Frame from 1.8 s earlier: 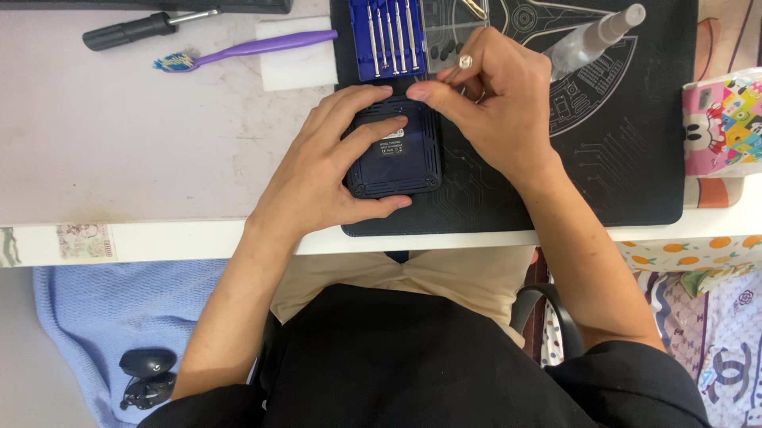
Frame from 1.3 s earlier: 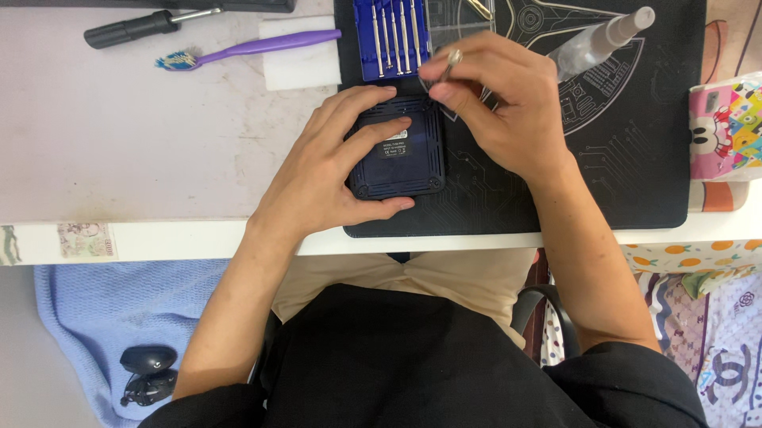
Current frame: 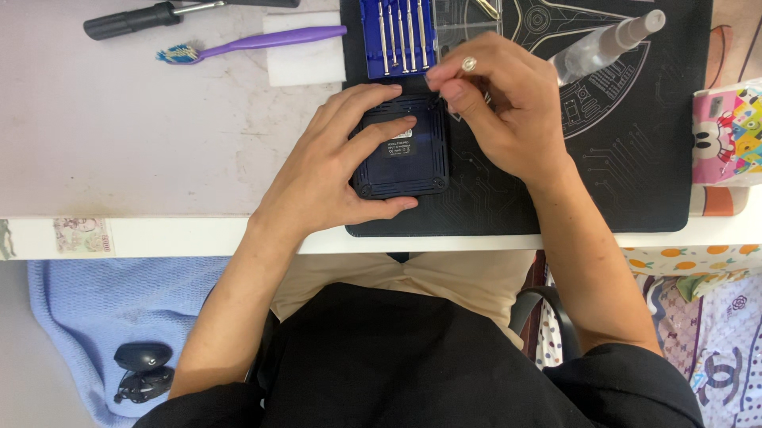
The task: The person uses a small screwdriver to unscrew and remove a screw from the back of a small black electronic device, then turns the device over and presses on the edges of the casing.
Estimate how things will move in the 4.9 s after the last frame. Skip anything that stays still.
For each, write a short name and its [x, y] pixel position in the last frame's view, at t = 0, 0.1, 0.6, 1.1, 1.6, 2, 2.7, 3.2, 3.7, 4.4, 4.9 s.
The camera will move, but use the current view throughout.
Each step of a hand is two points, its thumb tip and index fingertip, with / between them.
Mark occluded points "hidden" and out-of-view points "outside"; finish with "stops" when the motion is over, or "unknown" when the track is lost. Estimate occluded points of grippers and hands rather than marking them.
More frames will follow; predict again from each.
small black TV box: [400, 147] [399, 148] [401, 148] [400, 147] [401, 147] [401, 147] [401, 147] [405, 146] [419, 165] stops
small silver precision screwdriver: [457, 77] [457, 79] [458, 83] [459, 79] [457, 76] [464, 79] [459, 77] [507, 129] [514, 134] [498, 138] [495, 119]
left hand: [420, 199]/[412, 122] [420, 198]/[413, 122] [421, 199]/[413, 123] [421, 198]/[413, 121] [420, 198]/[414, 122] [421, 197]/[412, 122] [421, 197]/[413, 120] [433, 202]/[414, 118] [438, 224]/[438, 155] [440, 222]/[443, 161] [446, 222]/[436, 159]
right hand: [445, 78]/[435, 74] [442, 78]/[435, 78] [426, 83]/[468, 89] [426, 82]/[471, 89] [440, 78]/[446, 75] [447, 75]/[452, 81] [434, 76]/[467, 86] [489, 122]/[494, 121] [502, 127]/[512, 126] [481, 129]/[491, 134] [457, 123]/[483, 99]

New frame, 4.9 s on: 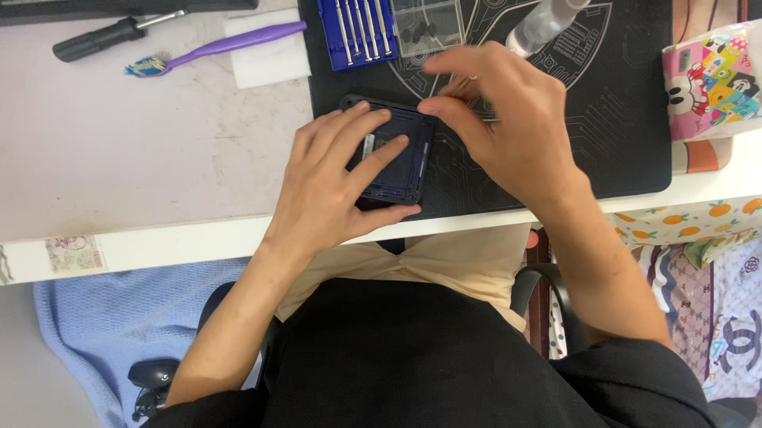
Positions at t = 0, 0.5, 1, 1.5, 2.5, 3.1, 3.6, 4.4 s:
small black TV box: [385, 151] [376, 150] [372, 152] [369, 153] stops
left hand: [422, 201]/[403, 139] [422, 199]/[396, 136] [419, 201]/[391, 138] stops
right hand: [417, 99]/[436, 70] [467, 82]/[387, 66] [407, 82]/[470, 74] [408, 82]/[436, 93] [401, 88]/[440, 100] [423, 88]/[439, 106] [397, 107]/[453, 96] [389, 101]/[441, 107]

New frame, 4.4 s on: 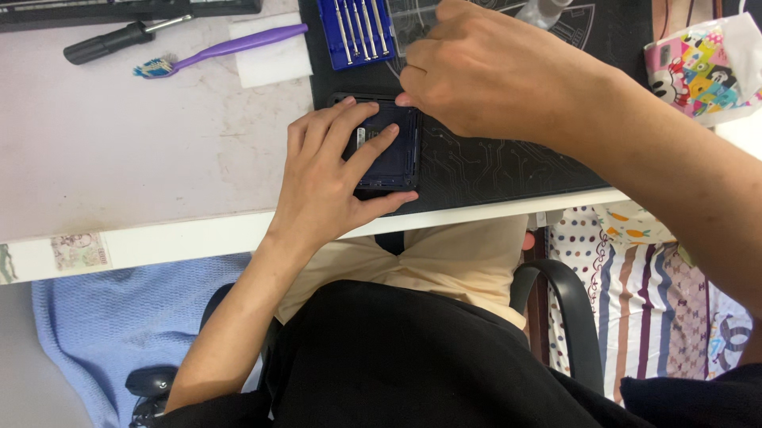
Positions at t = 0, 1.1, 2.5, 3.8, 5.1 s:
left hand: [421, 191]/[395, 129] [414, 206]/[357, 132] [404, 192]/[378, 120] stops
right hand: [397, 94]/[446, 99] [466, 103]/[477, 112] [413, 71]/[444, 86] [416, 84]/[435, 67] [390, 89]/[449, 80]

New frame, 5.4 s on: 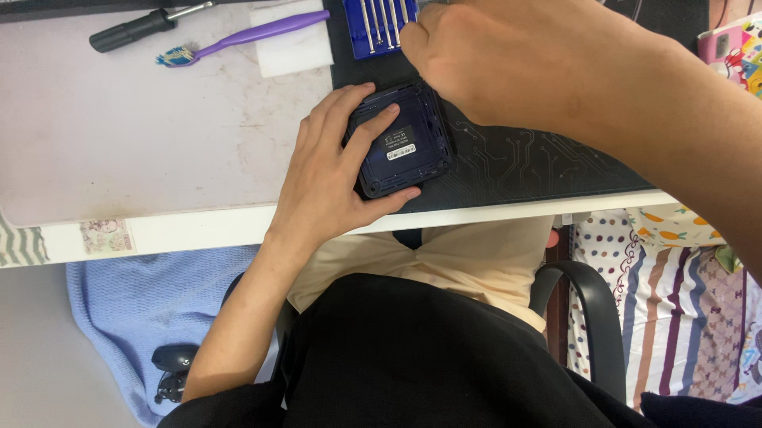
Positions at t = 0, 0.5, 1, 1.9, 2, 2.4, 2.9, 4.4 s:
left hand: [419, 186]/[395, 109] [419, 186]/[395, 108] [419, 186]/[395, 109] [420, 185]/[396, 108] [419, 185]/[395, 108] [416, 185]/[395, 106] [420, 206]/[412, 120] [414, 184]/[393, 98]
right hand: [463, 33]/[473, 53] [409, 61]/[479, 60] [448, 38]/[459, 59] [417, 67]/[459, 73] [410, 70]/[457, 71] [413, 74]/[459, 62] [501, 75]/[513, 88] [472, 67]/[487, 74]

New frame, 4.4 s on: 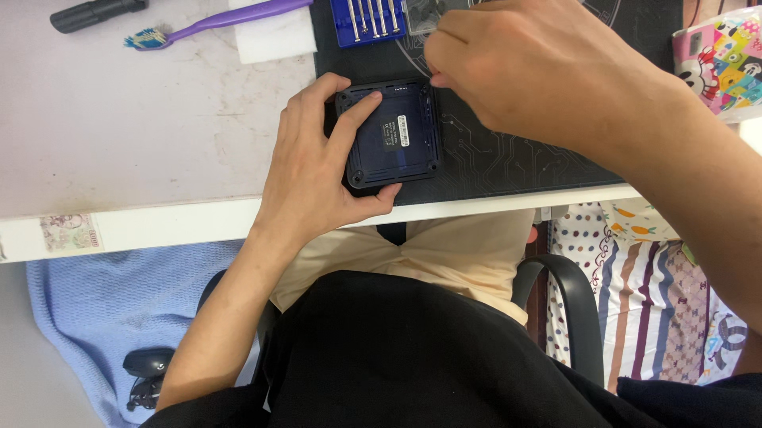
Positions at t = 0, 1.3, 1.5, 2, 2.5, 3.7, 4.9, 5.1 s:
right hand: [455, 64]/[470, 71] [443, 50]/[464, 53] [434, 47]/[466, 66] [419, 63]/[492, 61] [432, 67]/[461, 67] [412, 78]/[464, 62] [424, 72]/[487, 71] [429, 76]/[488, 70]

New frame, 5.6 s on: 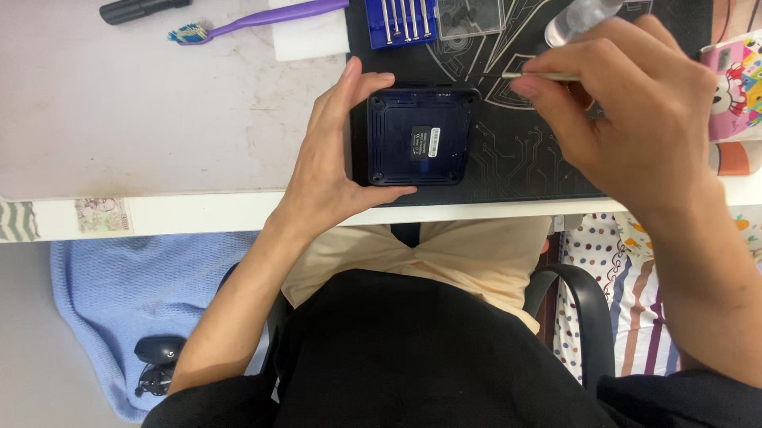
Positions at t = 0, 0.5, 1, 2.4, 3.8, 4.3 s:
small black TV box: [419, 136] [424, 136] [416, 131] [336, 87] [366, 87] [302, 84]
small silver precision screwdriver: [550, 76] [584, 81] [609, 87] [568, 82] hidden hidden
left hand: [420, 187]/[353, 63] [422, 185]/[351, 65] [419, 183]/[347, 61] [254, 109]/[355, 100] [333, 116]/[323, 94] [247, 72]/[291, 48]
right hand: [514, 66]/[540, 77] [547, 65]/[566, 87] [563, 69]/[578, 89] [409, 119]/[403, 34] [491, 24]/[486, 13] [482, 8]/[470, 4]

